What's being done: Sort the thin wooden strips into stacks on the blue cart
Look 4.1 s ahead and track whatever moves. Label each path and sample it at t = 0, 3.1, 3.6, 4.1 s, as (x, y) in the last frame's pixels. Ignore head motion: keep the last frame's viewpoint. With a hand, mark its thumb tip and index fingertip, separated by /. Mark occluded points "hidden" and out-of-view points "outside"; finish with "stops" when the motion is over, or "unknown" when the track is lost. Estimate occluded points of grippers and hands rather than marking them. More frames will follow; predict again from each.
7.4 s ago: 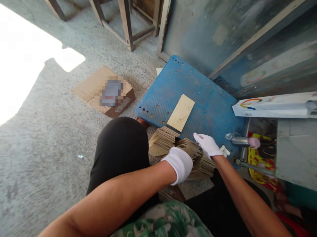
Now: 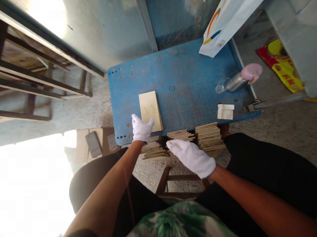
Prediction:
thin pale wooden board: hidden (141, 189) (154, 169) (162, 152)
left hand: (153, 120)/(133, 115) (131, 169)/(143, 148) (136, 128)/(137, 126) (162, 131)/(151, 129)
right hand: (168, 145)/(167, 150) (155, 171)/(156, 169) (161, 148)/(164, 155) (164, 143)/(169, 149)

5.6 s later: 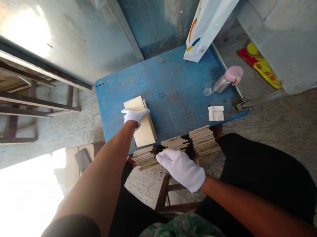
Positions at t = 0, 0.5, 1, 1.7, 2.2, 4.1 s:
left hand: (149, 112)/(123, 111) (146, 114)/(123, 110) (150, 113)/(126, 110) (148, 160)/(132, 152) (163, 182)/(150, 166) (139, 199)/(144, 187)
right hand: (157, 157)/(157, 161) (156, 161)/(158, 168) (156, 161)/(159, 169) (161, 152)/(163, 156) (160, 153)/(164, 156) (150, 199)/(154, 180)

